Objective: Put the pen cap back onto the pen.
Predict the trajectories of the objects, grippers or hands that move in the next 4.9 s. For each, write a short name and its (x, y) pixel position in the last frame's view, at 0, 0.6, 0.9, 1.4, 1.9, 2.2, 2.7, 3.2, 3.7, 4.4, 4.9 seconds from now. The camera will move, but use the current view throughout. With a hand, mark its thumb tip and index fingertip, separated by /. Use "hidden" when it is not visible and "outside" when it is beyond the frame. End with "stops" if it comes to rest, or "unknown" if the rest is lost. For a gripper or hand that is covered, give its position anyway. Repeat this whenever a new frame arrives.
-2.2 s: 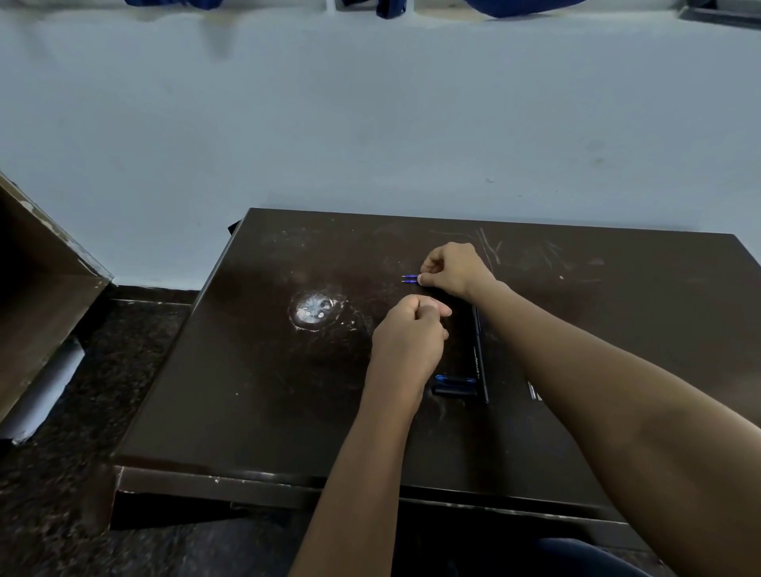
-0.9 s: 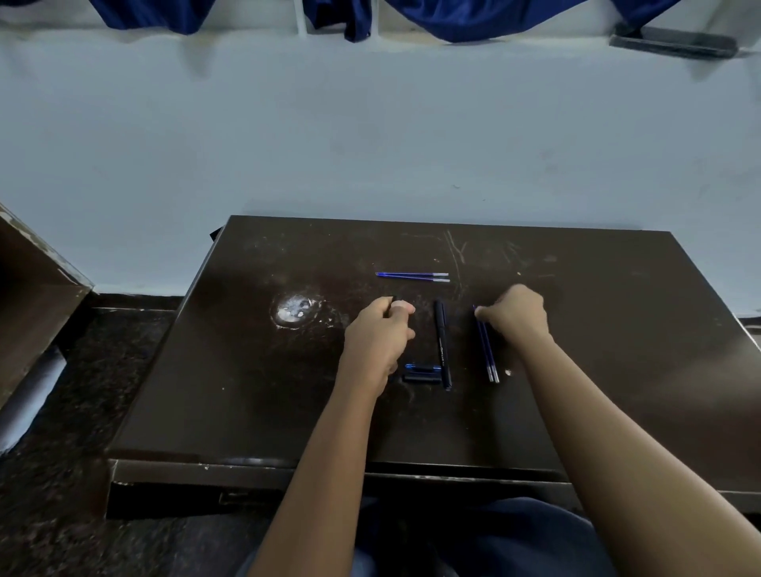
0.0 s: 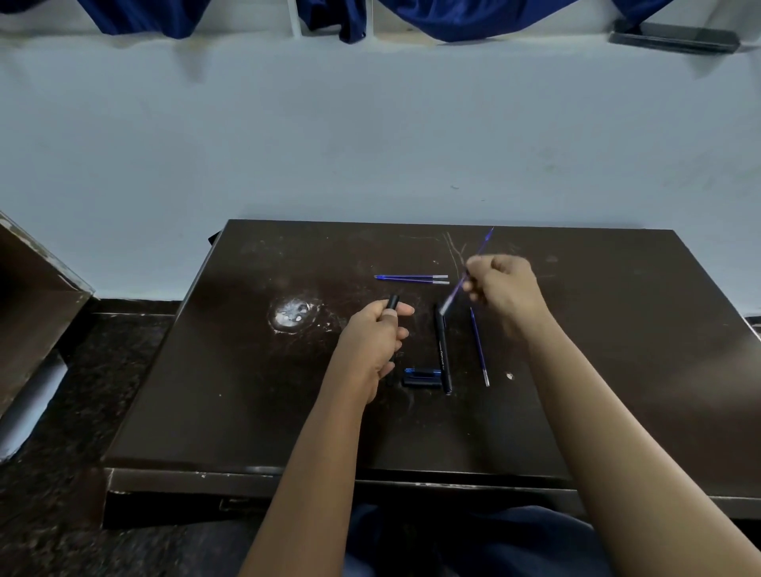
black pen barrel: (388, 312) (386, 308) (384, 305) (391, 303) (394, 292) (396, 295) (396, 297) (402, 304) (396, 306) stops
blue ink refill: (467, 271) (401, 280) (395, 273) (404, 271) (414, 255) (416, 258) (414, 263) (428, 268) hidden hidden hidden
black pen grip with blue tip: (422, 371) (422, 371) (422, 371) (434, 305) (450, 218) (444, 217) (434, 225) (444, 240) (422, 252) stops
left hand: (387, 308)/(414, 303) (388, 301)/(413, 299) (382, 300)/(409, 294) (387, 297)/(416, 291) (396, 284)/(420, 274) (397, 285)/(421, 277) (398, 286)/(420, 277) (399, 279)/(427, 303) (395, 270)/(418, 295) (378, 264)/(421, 301) (396, 276)/(409, 289)
right hand: (471, 261)/(466, 281) (402, 283)/(395, 289) (421, 367)/(420, 349) (418, 386)/(417, 355) (444, 219)/(441, 213) (440, 218)/(436, 211) (428, 228)/(423, 217) (436, 246)/(430, 240) (414, 262)/(407, 258) (411, 259)/(410, 258) (410, 259)/(415, 263)

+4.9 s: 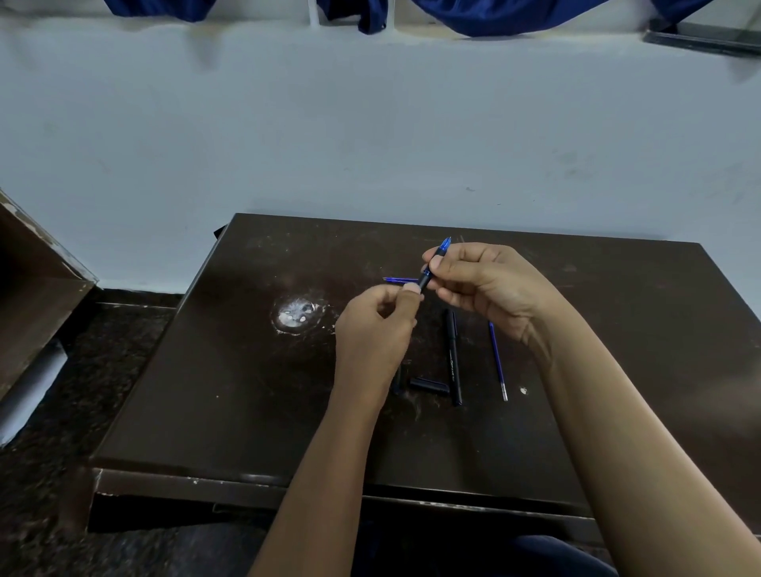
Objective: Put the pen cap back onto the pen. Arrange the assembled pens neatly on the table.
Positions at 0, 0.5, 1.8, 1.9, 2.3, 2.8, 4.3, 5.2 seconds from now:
black pen barrel: (405, 313) (407, 316) (409, 315) (409, 315) (400, 307) (391, 307) (384, 332) (422, 380)
black pen grip with blue tip: (436, 256) (431, 257) (433, 264) (433, 264) (427, 256) (414, 261) hidden hidden
black pen cap: (429, 385) (429, 385) (429, 385) (429, 385) (429, 385) hidden (419, 317) (422, 325)
left hand: (410, 280)/(423, 294) (400, 273)/(438, 307) (416, 290)/(442, 301) (416, 290)/(441, 302) (405, 282)/(431, 299) (390, 290)/(408, 292) (384, 319)/(401, 333) (386, 341)/(382, 310)
right hand: (426, 262)/(432, 266) (418, 266)/(421, 268) (433, 261)/(409, 249) (432, 260)/(416, 253) (418, 251)/(414, 252) (432, 394)/(430, 358) (422, 312)/(411, 319) (416, 351)/(423, 349)

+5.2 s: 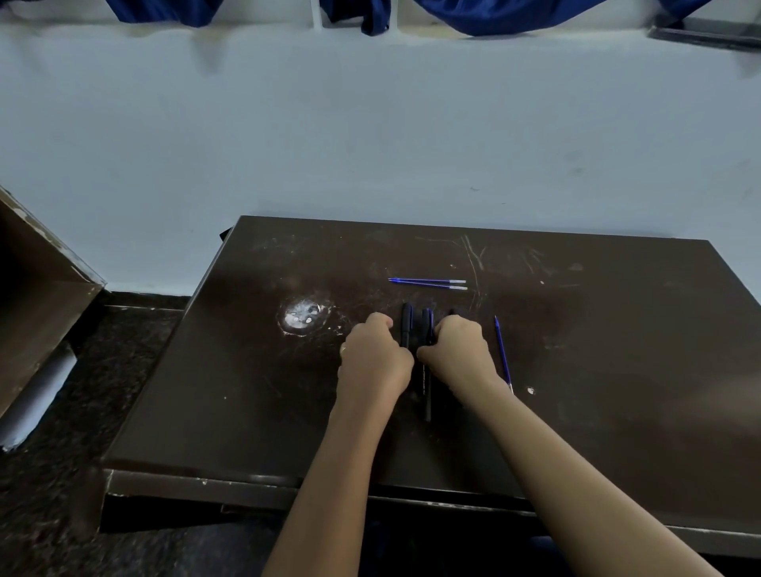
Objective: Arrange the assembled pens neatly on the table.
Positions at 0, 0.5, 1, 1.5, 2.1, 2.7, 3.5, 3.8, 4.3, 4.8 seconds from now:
black pen barrel: (428, 381) (415, 369) hidden hidden hidden (442, 373) (446, 372) stops
black pen cap: (428, 326) (416, 335) (444, 324) (440, 320) (445, 319) (444, 326) (444, 320) stops
black pen barrel: (405, 341) (405, 341) (405, 341) (405, 341) (405, 341) (405, 341) (405, 341) (400, 341) (403, 325) (424, 320)
black pen cap: (407, 319) (407, 319) (407, 319) (407, 319) (407, 319) (407, 319) (407, 319) (402, 318) (387, 281) (418, 310)
left hand: (392, 342)/(388, 311) (396, 340)/(392, 317) (398, 341)/(397, 320) (397, 340)/(400, 321) (401, 342)/(402, 323) (404, 343)/(405, 325) (394, 345)/(398, 323) (391, 344)/(396, 322) (384, 298)/(386, 293) (400, 311)/(415, 330)
right hand: (422, 352)/(429, 349) (423, 367)/(430, 337) (428, 375)/(434, 346) (429, 374)/(437, 342) (438, 371)/(445, 342) (444, 352)/(461, 334) (405, 353)/(415, 339) (404, 378)/(406, 376) (395, 373)/(379, 372) (408, 291)/(416, 323)

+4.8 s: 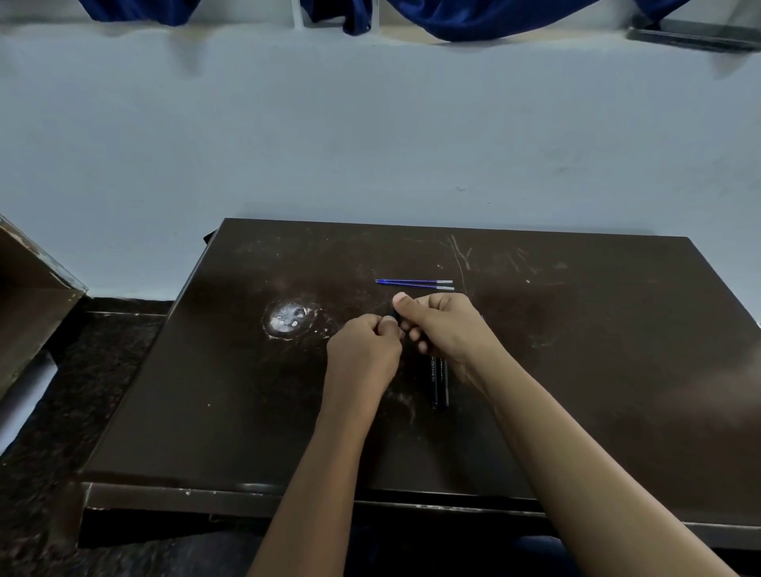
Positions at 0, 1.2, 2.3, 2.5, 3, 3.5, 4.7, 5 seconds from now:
black pen barrel: (388, 327) (367, 322) (391, 312) (390, 313) (386, 315) hidden (377, 318) (377, 318)
black pen cap: (402, 312) hidden (410, 377) stops
black pen grip with blue tip: hidden (373, 299) (400, 286) (401, 286) (397, 293) (396, 291) (411, 353) (416, 369)
left hand: (385, 313)/(400, 332) (362, 313)/(375, 320) (390, 301)/(413, 331) (388, 303)/(412, 330) (387, 306)/(409, 327) (389, 307)/(409, 329) (372, 306)/(391, 299) (379, 306)/(395, 304)
right hand: (393, 293)/(401, 325) (389, 374)/(397, 356) (397, 282)/(378, 281) (388, 288)/(383, 300) (395, 301)/(373, 293) (387, 292)/(384, 296) (412, 351)/(416, 340) (386, 291)/(385, 309)

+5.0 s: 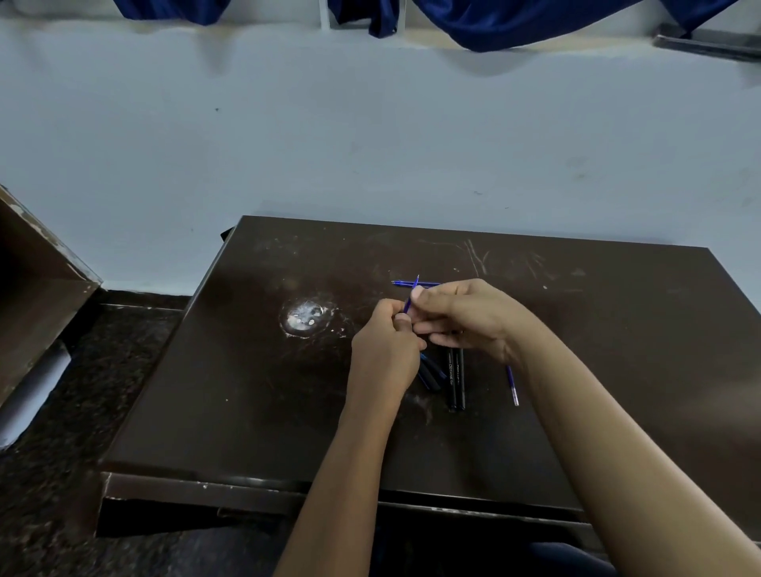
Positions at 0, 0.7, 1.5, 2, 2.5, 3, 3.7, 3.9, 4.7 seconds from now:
black pen barrel: (402, 319) hidden hidden hidden hidden (410, 315) (412, 315) (414, 314) (412, 306)
blue ink refill: (409, 301) (429, 253) (419, 280) (417, 280) (417, 280) (434, 280) stops
blue ink refill: (511, 381) (511, 381) (511, 381) (511, 381) (511, 381) (514, 338) (519, 279) (521, 269) (449, 286)
left hand: (401, 307)/(417, 306) (414, 309)/(433, 310) (414, 308)/(433, 306) (412, 308)/(433, 306) (412, 307)/(430, 305) (414, 311)/(427, 321) (402, 309)/(425, 315) (406, 307)/(427, 314) (401, 301)/(426, 308)
right hand: (409, 293)/(407, 310) (432, 257)/(419, 255) (430, 274)/(416, 278) (419, 284)/(417, 280) (419, 283)/(417, 279) (472, 306)/(472, 299) (499, 279)/(484, 290) (494, 270)/(484, 274) (430, 364)/(439, 348)

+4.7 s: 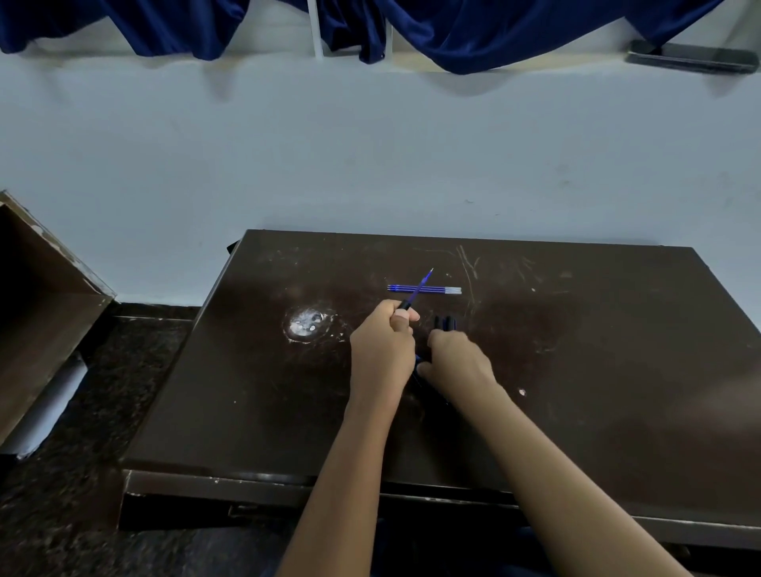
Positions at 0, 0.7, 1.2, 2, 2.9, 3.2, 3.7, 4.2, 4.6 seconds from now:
black pen barrel: (401, 310) (398, 311) (394, 318) (387, 317) (395, 318) (397, 318) (396, 314) (387, 324) (395, 313)
black pen grip with blue tip: (422, 363) (441, 306) (458, 255) (417, 276) (415, 277) (417, 276) (415, 279) (411, 279) (409, 281)
left hand: (391, 306)/(414, 312) (388, 307)/(409, 310) (390, 310)/(406, 309) (375, 316)/(393, 309) (380, 299)/(404, 322) (387, 296)/(405, 317) (391, 300)/(405, 320) (403, 302)/(401, 314) (389, 298)/(410, 316)
right hand: (422, 364)/(431, 350) (415, 358)/(422, 355) (454, 257)/(448, 255) (409, 284)/(405, 289) (408, 280)/(403, 289) (409, 280)/(404, 288) (406, 281)/(404, 292) (403, 282)/(401, 292) (401, 285)/(400, 299)

